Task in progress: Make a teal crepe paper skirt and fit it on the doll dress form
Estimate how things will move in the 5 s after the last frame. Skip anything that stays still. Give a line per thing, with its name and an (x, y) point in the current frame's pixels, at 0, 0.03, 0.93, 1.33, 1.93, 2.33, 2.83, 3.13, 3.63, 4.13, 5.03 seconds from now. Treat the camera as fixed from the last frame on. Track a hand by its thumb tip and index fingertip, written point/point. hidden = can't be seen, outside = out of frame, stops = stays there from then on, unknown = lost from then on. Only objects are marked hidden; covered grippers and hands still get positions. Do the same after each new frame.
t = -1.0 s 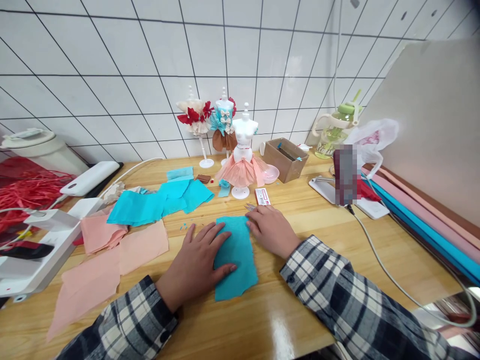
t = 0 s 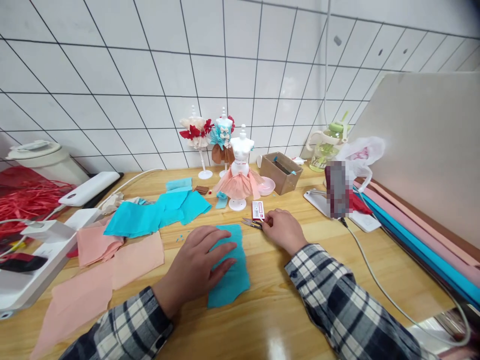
black thread snips: (253, 223) (253, 223) (252, 231) (258, 234) hidden hidden hidden hidden hidden (238, 222) (238, 222)
left hand: (231, 256)/(236, 246) (234, 253)/(239, 245) (245, 225)/(255, 228) (255, 234)/(260, 234) (262, 236)/(269, 217) (263, 238)/(268, 219) (261, 230)/(263, 230) (259, 231)/(260, 230) (253, 226)/(255, 228) (256, 233)/(264, 216) (247, 228)/(249, 239)
right hand: (265, 223)/(267, 224) (266, 223)/(267, 224) (269, 218)/(270, 221) (266, 225)/(266, 227) (274, 223)/(275, 221) (273, 228)/(273, 229) (266, 229)/(266, 231) (265, 230)/(266, 232) (257, 234)/(256, 232) (271, 221)/(269, 195) (264, 221)/(258, 211)

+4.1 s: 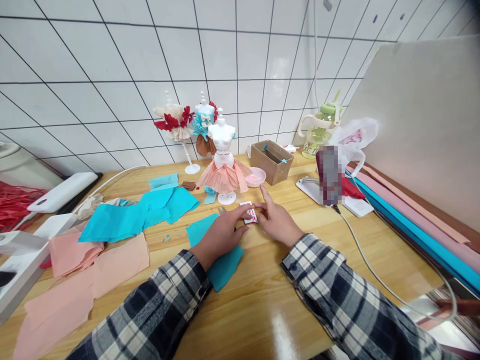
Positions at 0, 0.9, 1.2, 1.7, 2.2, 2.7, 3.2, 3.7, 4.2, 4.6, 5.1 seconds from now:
thin white tape strip: hidden hidden (237, 240) (231, 228) (230, 237) (230, 238) (231, 238) (232, 228) (229, 240) (229, 237) (230, 235)
left hand: (245, 228)/(253, 210) (233, 225)/(237, 235) (235, 244)/(238, 254) (231, 237)/(233, 246) (231, 241)/(233, 251) (229, 243)/(231, 251) (229, 243)/(230, 253) (229, 240)/(231, 247) (226, 243)/(228, 254) (225, 239)/(225, 251) (229, 242)/(230, 248)
right hand: (261, 215)/(258, 187) (252, 215)/(246, 206) (241, 236)/(236, 233) (238, 227)/(238, 221) (233, 238)/(232, 237) (234, 240)/(232, 240) (234, 236)/(233, 240) (232, 239)/(229, 239) (231, 241)/(231, 242) (236, 239)/(235, 241) (235, 238)/(233, 239)

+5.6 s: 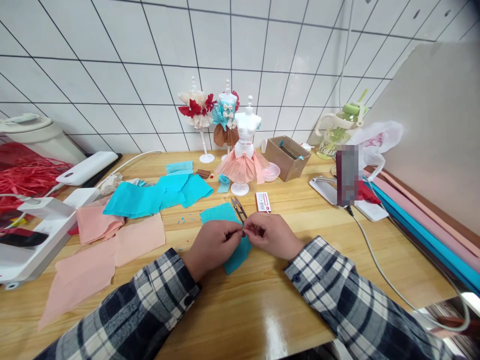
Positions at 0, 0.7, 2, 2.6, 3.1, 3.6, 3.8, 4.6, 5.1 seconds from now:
left hand: (241, 232)/(242, 245) (243, 229)/(242, 243) (244, 227)/(244, 241) (243, 229)/(242, 243) (246, 225)/(248, 236) (242, 227)/(247, 239) (244, 228)/(249, 239) (243, 230)/(244, 245) (243, 227)/(248, 239)
right hand: (248, 233)/(246, 234) (247, 229)/(245, 229) (246, 227)/(246, 228) (246, 227)/(244, 227) (247, 223)/(246, 224) (246, 229)/(247, 233) (246, 228)/(248, 229) (246, 230)/(245, 232) (246, 225)/(244, 226)

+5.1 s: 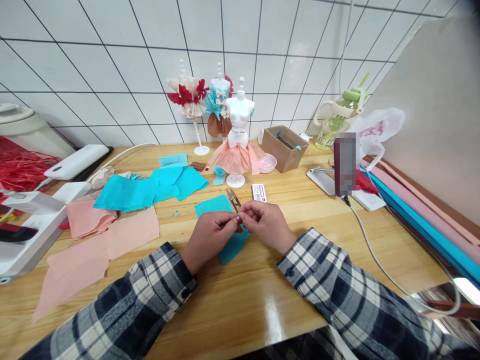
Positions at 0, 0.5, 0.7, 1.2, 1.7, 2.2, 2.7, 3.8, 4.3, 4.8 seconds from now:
thin white tape strip: (239, 219) (238, 215) (238, 215) (240, 215) (240, 204) (240, 205) (281, 169) hidden hidden hidden
left hand: (238, 219)/(242, 231) (235, 219)/(237, 230) (236, 222)/(235, 233) (233, 221)/(237, 230) (226, 207)/(231, 217) (219, 207)/(223, 215) (210, 200)/(213, 207) (226, 213)/(232, 222) (222, 209)/(227, 219) (226, 211)/(230, 221)
right hand: (241, 217)/(239, 219) (241, 218)/(237, 218) (241, 220)/(239, 220) (240, 212)/(243, 215) (247, 205)/(251, 208) (247, 207)/(250, 209) (286, 169)/(291, 172) (297, 152)/(295, 141) (281, 169)/(288, 148) (234, 211)/(227, 200)

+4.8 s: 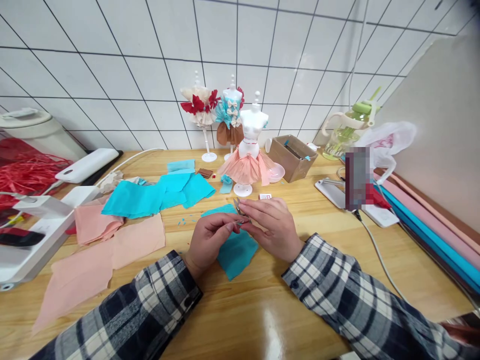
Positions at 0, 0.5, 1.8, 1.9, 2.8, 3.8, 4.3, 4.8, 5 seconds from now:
teal crepe paper sheet: (234, 245) (234, 245) (234, 245) (234, 245) (234, 245) (234, 245) (234, 242) (221, 238) (218, 242)
left hand: (236, 223)/(240, 234) (227, 216)/(229, 227) (280, 244)/(271, 232) (281, 247)/(271, 232) (280, 249)/(272, 226) (279, 242)/(275, 211) (245, 234)/(238, 235) (225, 256)/(226, 242) (224, 247)/(222, 239)
right hand: (244, 224)/(238, 211) (248, 218)/(244, 220) (279, 203)/(275, 203) (279, 203)/(276, 203) (277, 206)/(275, 203) (308, 209)/(283, 212) unknown

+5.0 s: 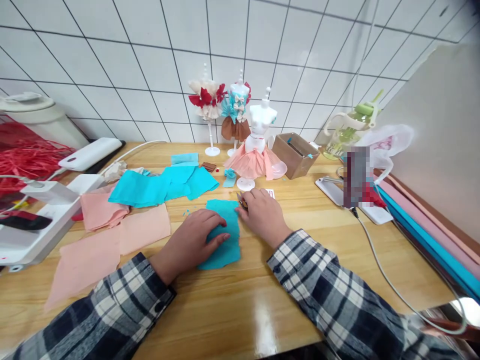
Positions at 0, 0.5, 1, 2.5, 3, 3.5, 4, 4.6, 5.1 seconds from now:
teal crepe paper sheet: (222, 233) (224, 237) (226, 244) (207, 221) (210, 232) (209, 225) (211, 227) stops
black thread snips: (242, 201) (241, 210) (239, 216) (241, 218) (234, 231) stops
left hand: (228, 238)/(225, 231) (226, 254)/(230, 228) (225, 262)/(234, 239) (212, 222)/(215, 213) (216, 228)/(215, 226) (217, 229)/(214, 224) (219, 231)/(215, 222) stops
right hand: (239, 209)/(245, 203) (248, 212)/(249, 214) (241, 224)/(245, 217) (246, 216)/(241, 230) (235, 231)/(238, 244) (235, 231)/(241, 250) (236, 228)/(242, 247) (233, 231)/(243, 250) (234, 231)/(243, 250)

